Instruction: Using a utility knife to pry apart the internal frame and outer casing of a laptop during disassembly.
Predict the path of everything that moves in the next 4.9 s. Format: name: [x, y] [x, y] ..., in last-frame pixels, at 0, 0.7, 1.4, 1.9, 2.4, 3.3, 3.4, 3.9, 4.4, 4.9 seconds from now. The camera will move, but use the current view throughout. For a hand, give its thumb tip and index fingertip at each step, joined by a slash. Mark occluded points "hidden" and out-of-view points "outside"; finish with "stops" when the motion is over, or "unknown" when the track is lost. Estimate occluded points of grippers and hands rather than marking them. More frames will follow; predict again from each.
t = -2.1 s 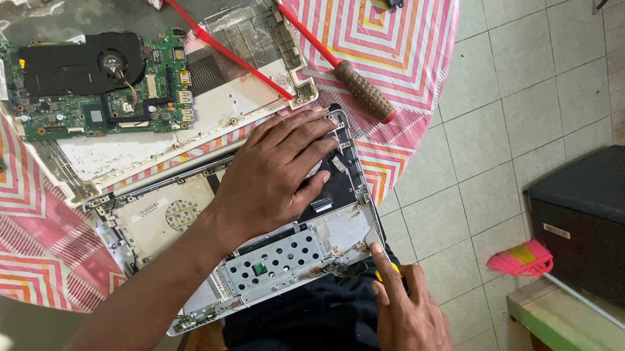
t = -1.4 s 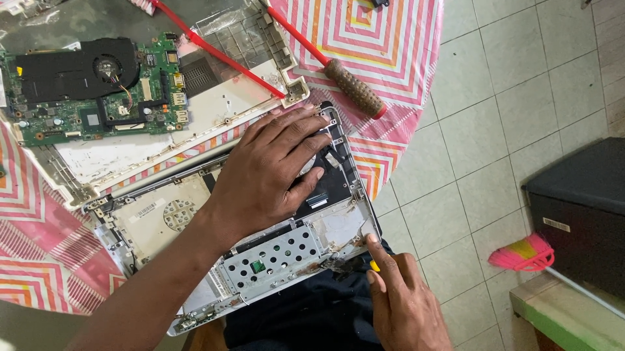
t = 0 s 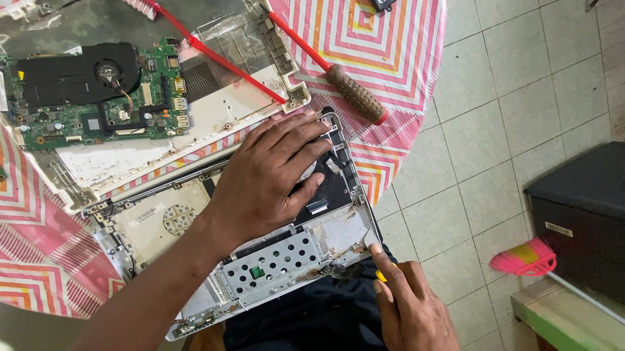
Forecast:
yellow and black utility knife: [389, 274] [388, 273] [387, 271] [388, 272] [388, 270] [386, 270] [387, 271] [392, 265] [389, 260] [395, 257]
right hand: [378, 285]/[376, 244] [378, 285]/[375, 244] [378, 283]/[374, 243] [379, 283]/[374, 242] [379, 282]/[374, 240] [377, 280]/[371, 241] [378, 284]/[371, 243] [382, 274]/[370, 238] [382, 271]/[362, 234] [387, 268]/[372, 232]

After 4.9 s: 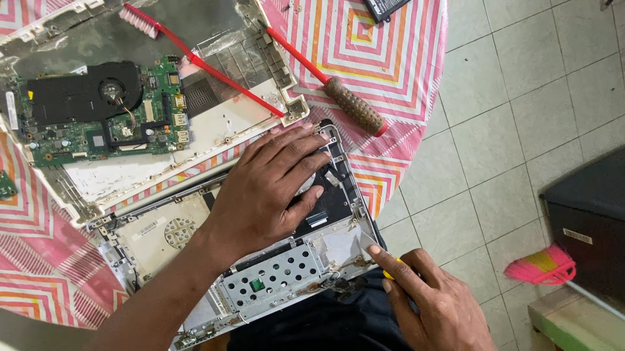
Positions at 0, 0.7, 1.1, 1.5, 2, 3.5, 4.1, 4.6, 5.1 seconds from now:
yellow and black utility knife: [397, 271] [396, 260] [395, 259] [393, 262] [393, 264] [391, 263] [396, 260] [397, 259] [404, 257]
right hand: [389, 282]/[373, 245] [384, 278]/[370, 237] [386, 278]/[370, 234] [383, 280]/[369, 238] [380, 280]/[373, 236] [380, 278]/[364, 240] [383, 273]/[362, 243] [383, 274]/[358, 241] [390, 268]/[374, 235]

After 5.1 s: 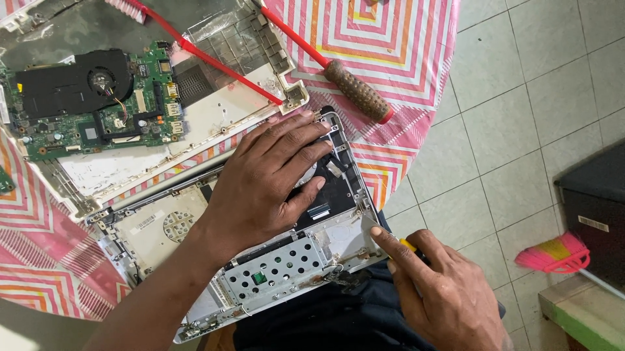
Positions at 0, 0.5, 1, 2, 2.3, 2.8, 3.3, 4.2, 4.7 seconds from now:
yellow and black utility knife: [410, 251] [410, 253] [418, 257] [437, 220] [436, 228] [438, 258] [429, 262] [428, 264] [420, 258]
left hand: [322, 177]/[332, 147] [322, 177]/[333, 148] [323, 179]/[332, 147] [327, 165]/[332, 143] [330, 161]/[333, 140] [323, 169]/[330, 146] stops
right hand: [396, 262]/[379, 227] [394, 267]/[379, 229] [402, 270]/[384, 233] [423, 229]/[411, 193] [419, 242]/[406, 207] [421, 270]/[390, 238] [411, 271]/[382, 240] [411, 274]/[384, 241] [404, 267]/[380, 234]

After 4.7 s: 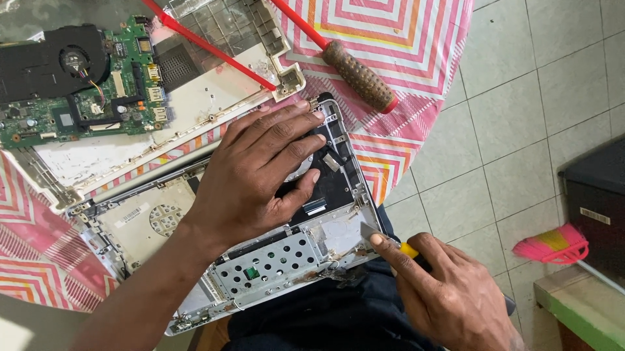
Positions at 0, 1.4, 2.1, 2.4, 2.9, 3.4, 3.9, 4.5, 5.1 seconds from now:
yellow and black utility knife: [419, 258] [423, 263] [425, 265] [425, 266] [419, 260] [428, 269] [421, 264] [416, 256] [412, 250]
right hand: [402, 267]/[378, 233] [406, 274]/[380, 237] [409, 276]/[382, 238] [407, 275]/[382, 239] [402, 270]/[375, 234] [409, 283]/[384, 242] [405, 276]/[378, 239] [398, 266]/[364, 235] [393, 262]/[360, 237]

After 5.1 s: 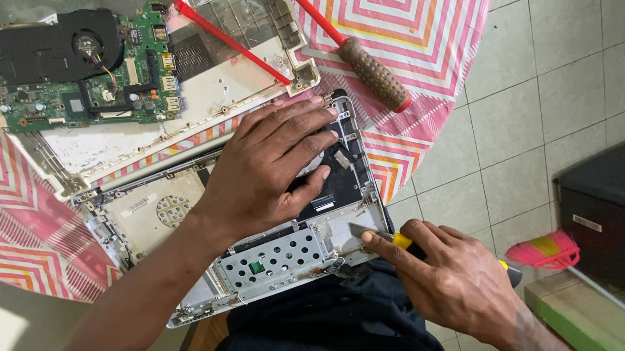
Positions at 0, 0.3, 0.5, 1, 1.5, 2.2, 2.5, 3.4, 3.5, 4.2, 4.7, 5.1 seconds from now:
yellow and black utility knife: [418, 249] [418, 250] [423, 250] [425, 250] [434, 236] [422, 234] [418, 234] [424, 234] [419, 236] [424, 234] [419, 235] [419, 234]
right hand: [398, 260]/[367, 234] [398, 259]/[365, 232] [404, 260]/[372, 233] [401, 262]/[370, 234] [406, 248]/[377, 233] [398, 249]/[360, 237] [394, 251]/[356, 238] [398, 253]/[358, 240] [392, 255]/[356, 238] [405, 255]/[360, 241] [394, 258]/[357, 243] [391, 257]/[359, 242]

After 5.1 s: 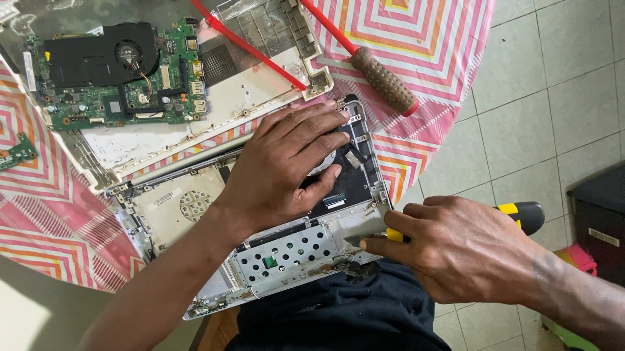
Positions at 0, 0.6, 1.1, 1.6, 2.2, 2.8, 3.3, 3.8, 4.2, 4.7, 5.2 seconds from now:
yellow and black utility knife: [426, 231] [423, 227] [459, 228] [459, 248] [462, 258] [463, 239] [416, 22] [385, 20] [395, 23] stops
left hand: [338, 163]/[349, 138] [338, 164]/[349, 138] [337, 160]/[348, 134] [350, 216]/[360, 193] [348, 246]/[351, 239] [240, 241]/[238, 239] [72, 286]/[71, 283] [141, 269]/[138, 259] [303, 230]/[286, 192] [315, 221]/[314, 181] [319, 215]/[316, 175]
right hand: [399, 252]/[368, 239] [400, 253]/[363, 240] [439, 240]/[419, 220] [435, 248]/[424, 223] [442, 254]/[429, 229] [443, 236]/[441, 211] [406, 40]/outside [371, 34]/outside [428, 60]/[432, 25] [440, 59]/[429, 28] [443, 66]/[431, 34]

